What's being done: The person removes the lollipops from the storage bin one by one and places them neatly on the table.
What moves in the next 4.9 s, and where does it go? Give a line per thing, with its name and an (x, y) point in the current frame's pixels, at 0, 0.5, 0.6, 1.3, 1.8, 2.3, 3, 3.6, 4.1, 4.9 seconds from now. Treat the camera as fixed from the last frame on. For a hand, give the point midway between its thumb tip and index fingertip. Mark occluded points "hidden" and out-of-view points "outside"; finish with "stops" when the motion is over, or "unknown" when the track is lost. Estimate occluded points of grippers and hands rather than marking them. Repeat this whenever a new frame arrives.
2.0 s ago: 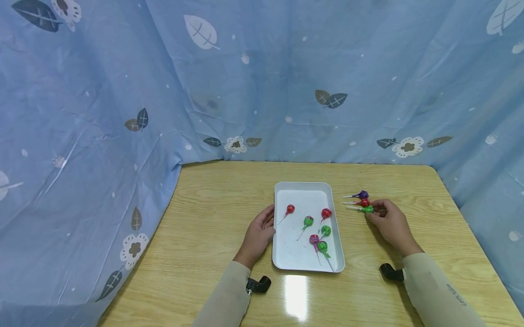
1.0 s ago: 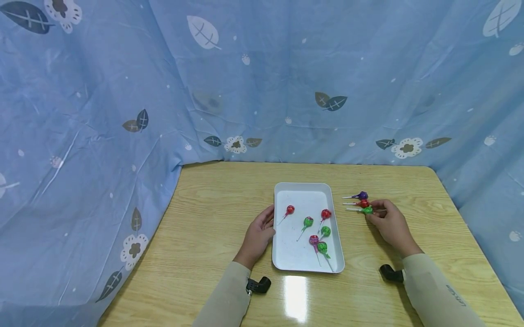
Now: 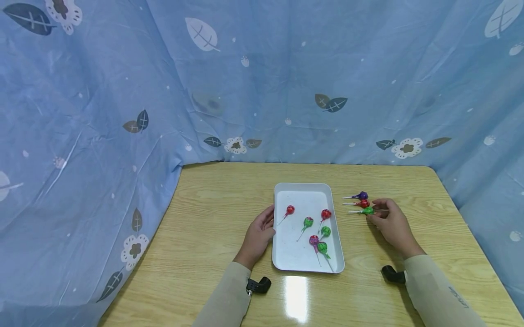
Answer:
right hand: (373, 209) (376, 209) (376, 209) (368, 205) (352, 207) (333, 208) (309, 210) (292, 206) (289, 206) (291, 210)

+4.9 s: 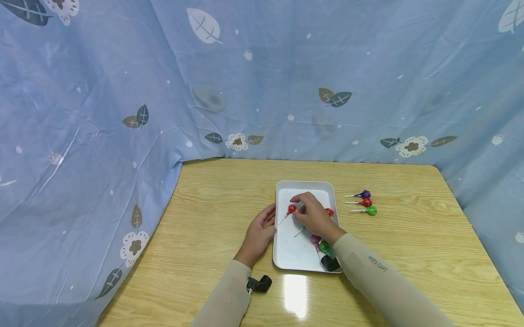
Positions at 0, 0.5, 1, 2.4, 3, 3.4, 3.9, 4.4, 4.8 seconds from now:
red lollipop: (291, 211) (292, 213) (292, 211) (318, 198) (329, 200) (336, 203) (346, 205) (354, 207) (362, 209)
right hand: (293, 209) (294, 214) (294, 211) (319, 199) (331, 201) (339, 203) (348, 205) (357, 206) (365, 209)

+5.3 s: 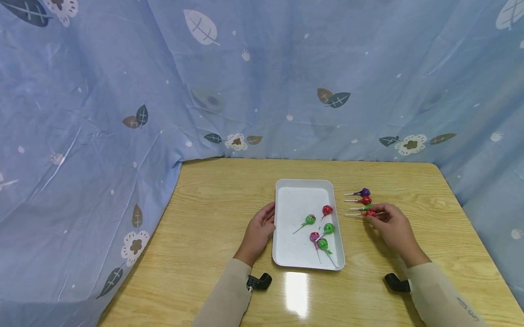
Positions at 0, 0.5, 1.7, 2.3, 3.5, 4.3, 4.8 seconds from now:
right hand: (371, 213) (374, 215) (375, 215) (377, 214) (364, 209) (334, 215) (322, 216)

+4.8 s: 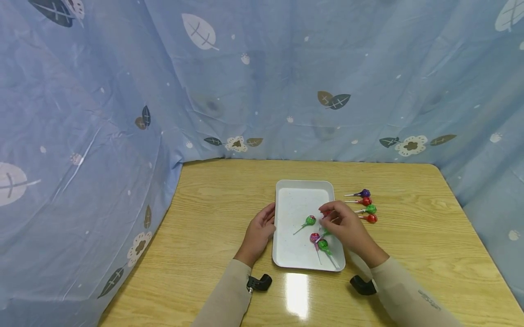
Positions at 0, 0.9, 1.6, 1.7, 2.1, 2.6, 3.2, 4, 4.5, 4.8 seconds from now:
green lollipop: (309, 222) (309, 222) (307, 224) (307, 224) (306, 225) (308, 220) (314, 214) (334, 212) (344, 215) (351, 217)
right hand: (323, 217) (311, 218) (308, 225) (308, 226) (309, 227) (313, 222) (318, 217) (340, 213) (349, 217) (357, 218)

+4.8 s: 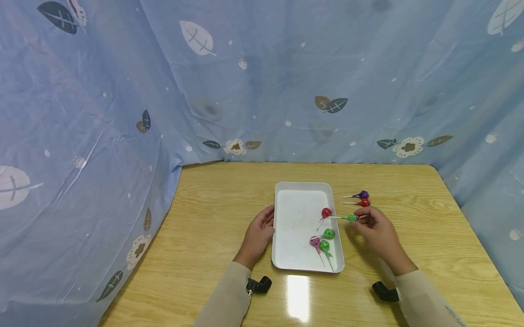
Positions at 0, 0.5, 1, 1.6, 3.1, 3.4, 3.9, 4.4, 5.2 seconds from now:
green lollipop: (350, 218) (362, 222) (369, 225) stops
right hand: (355, 219) (369, 223) (375, 226) (375, 227) (380, 214) (371, 213) (355, 215) (343, 215) (327, 213)

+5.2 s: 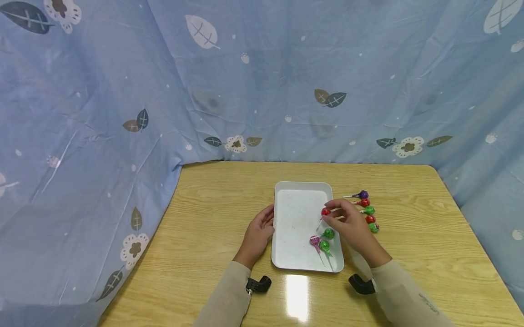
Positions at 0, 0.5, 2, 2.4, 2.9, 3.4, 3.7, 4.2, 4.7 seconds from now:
red lollipop: (325, 213) (325, 213) hidden hidden hidden hidden (306, 211) (303, 215) (303, 218)
right hand: (327, 212) (318, 211) (310, 214) (310, 213) (306, 218) (300, 219) (308, 215) (306, 217) (303, 220)

